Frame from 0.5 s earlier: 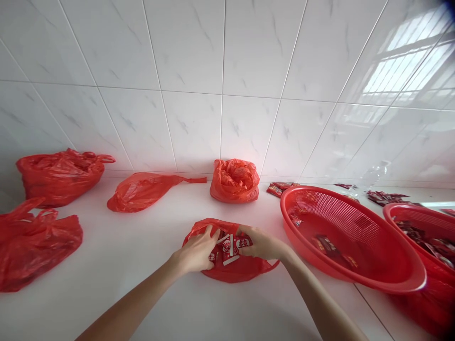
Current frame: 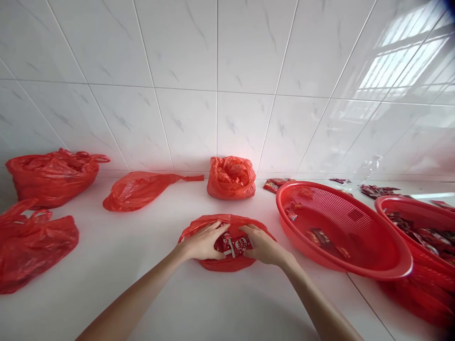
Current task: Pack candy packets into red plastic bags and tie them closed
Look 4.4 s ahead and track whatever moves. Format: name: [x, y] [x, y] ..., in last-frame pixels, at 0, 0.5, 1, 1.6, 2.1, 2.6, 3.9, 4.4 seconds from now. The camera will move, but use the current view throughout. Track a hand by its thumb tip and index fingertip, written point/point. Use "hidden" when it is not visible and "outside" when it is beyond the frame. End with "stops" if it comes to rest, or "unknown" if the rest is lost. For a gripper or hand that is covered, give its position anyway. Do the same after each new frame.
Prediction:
handful of red candy packets: [233, 245] [231, 244] [230, 243] [232, 240] [225, 245] [223, 242] [226, 244] [238, 242]
left hand: [224, 257]/[231, 225] [226, 240]/[229, 231] [230, 238]/[230, 225] [234, 236]/[233, 225] [218, 240]/[228, 230] [223, 232]/[229, 217] [208, 254]/[209, 250] [231, 247]/[237, 246]
right hand: [247, 253]/[238, 230] [244, 242]/[240, 229] [249, 240]/[240, 224] [240, 233]/[236, 230] [237, 240]/[232, 234] [238, 238]/[235, 229] [237, 253]/[234, 234] [253, 229]/[246, 220]

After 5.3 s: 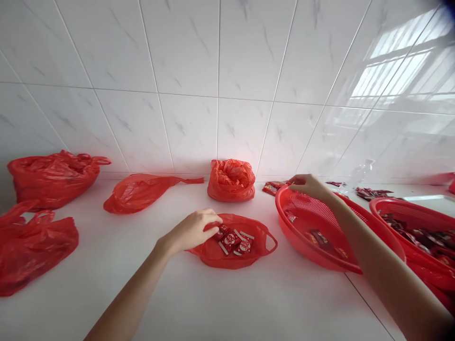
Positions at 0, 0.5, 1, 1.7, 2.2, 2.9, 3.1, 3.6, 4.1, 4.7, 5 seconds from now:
red plastic bag: [230, 242] [228, 242] [229, 240] [250, 244] [248, 241] [243, 234] [247, 229] [248, 233] [240, 229] [242, 226] [241, 223]
left hand: [220, 227]/[224, 227] [198, 237]/[202, 233] [192, 234]/[201, 227] [255, 175]/[251, 154] [246, 181]/[245, 172] [263, 179]/[267, 171] [260, 181]/[262, 163] [256, 181]/[265, 174] [237, 194]/[238, 192] [240, 192]/[245, 189] [238, 190]/[247, 201]
right hand: [288, 186]/[289, 187] [246, 226]/[239, 216] [271, 235]/[261, 216] [255, 165]/[249, 152] [295, 223]/[289, 205] [262, 210]/[259, 181] [264, 193]/[255, 195] [250, 192]/[258, 204] [244, 185]/[240, 200] [240, 195]/[244, 203] [245, 190]/[240, 197]

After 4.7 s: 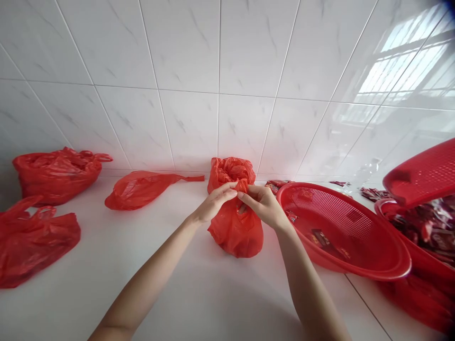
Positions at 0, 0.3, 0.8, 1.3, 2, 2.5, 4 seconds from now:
red plastic bag: [237, 227] [236, 225] [233, 222] [221, 221] [240, 230] [225, 229] [70, 224]
left hand: [239, 192]/[244, 189] [236, 189]/[246, 201] [232, 184]/[234, 189] [210, 186]/[207, 190] [251, 220]/[249, 205] [225, 209]/[228, 214] [98, 210]/[93, 200]
right hand: [238, 195]/[242, 203] [243, 190]/[239, 197] [246, 202]/[231, 196] [238, 215]/[232, 217] [235, 194]/[230, 200] [230, 209]/[227, 191] [284, 211]/[274, 196]

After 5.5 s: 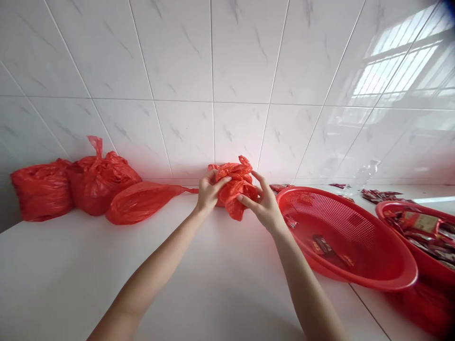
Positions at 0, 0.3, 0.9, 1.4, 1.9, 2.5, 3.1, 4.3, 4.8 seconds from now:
red plastic bag: [233, 188] [225, 175] [220, 191] [216, 188] [236, 224] [239, 252] [234, 250] [228, 244] [229, 245]
left hand: [230, 175]/[228, 175] [202, 158]/[200, 161] [207, 183]/[206, 187] [189, 176]/[196, 179] [226, 212]/[235, 190] [214, 243]/[210, 248] [206, 254]/[221, 230] [208, 237]/[213, 245] [192, 251]/[196, 254]
right hand: [240, 195]/[249, 171] [259, 185]/[263, 177] [225, 194]/[231, 168] [267, 190]/[268, 189] [257, 200]/[260, 203] [291, 204]/[297, 212] [272, 253]/[272, 263] [235, 261]/[238, 258] [244, 262]/[256, 267]

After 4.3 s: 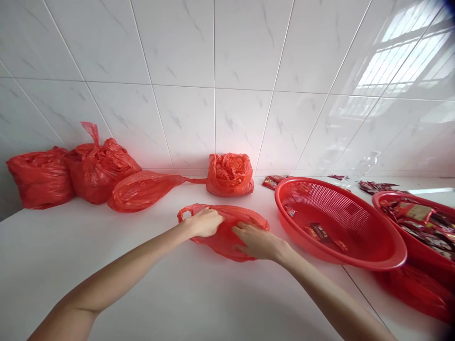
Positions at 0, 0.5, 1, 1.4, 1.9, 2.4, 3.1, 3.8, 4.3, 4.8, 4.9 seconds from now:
left hand: [210, 223]/[215, 231] [195, 236]/[198, 240] [221, 237]/[220, 231] [219, 242]/[216, 232] [212, 242]/[216, 236] [218, 238]/[225, 237] [217, 243]/[224, 234] [221, 247]/[223, 231] [236, 265]/[246, 250] stops
right hand: [237, 246]/[239, 243] [245, 247]/[256, 251] [251, 240]/[250, 235] [262, 250]/[260, 238] [251, 250]/[251, 237] [251, 250]/[246, 226] [254, 252]/[246, 238] [284, 215]/[273, 197] [366, 205]/[354, 217] [295, 221]/[295, 218] [294, 221]/[292, 217]

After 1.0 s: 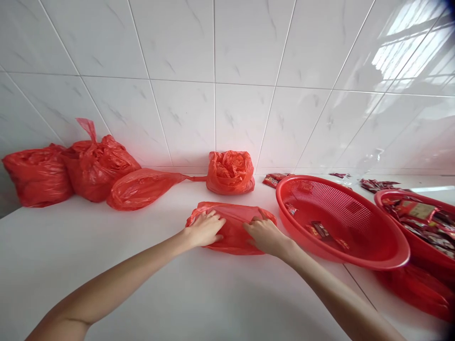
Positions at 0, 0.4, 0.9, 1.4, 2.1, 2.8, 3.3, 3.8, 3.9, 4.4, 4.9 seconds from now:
left hand: [221, 236]/[221, 229] [219, 240]/[216, 230] [212, 241]/[216, 235] [218, 236]/[225, 236] [218, 241]/[224, 232] [221, 245]/[224, 229] [237, 264]/[247, 249] [236, 263]/[245, 248] [237, 264]/[245, 248] [237, 266]/[246, 252] [237, 267]/[245, 254]
right hand: [251, 238]/[251, 234] [263, 249]/[260, 236] [251, 249]/[251, 235] [251, 249]/[247, 224] [255, 251]/[246, 237] [286, 214]/[275, 196] [369, 204]/[356, 216] [296, 220]/[296, 217] [295, 220]/[293, 215] [292, 219]/[281, 198] [290, 213]/[280, 202]

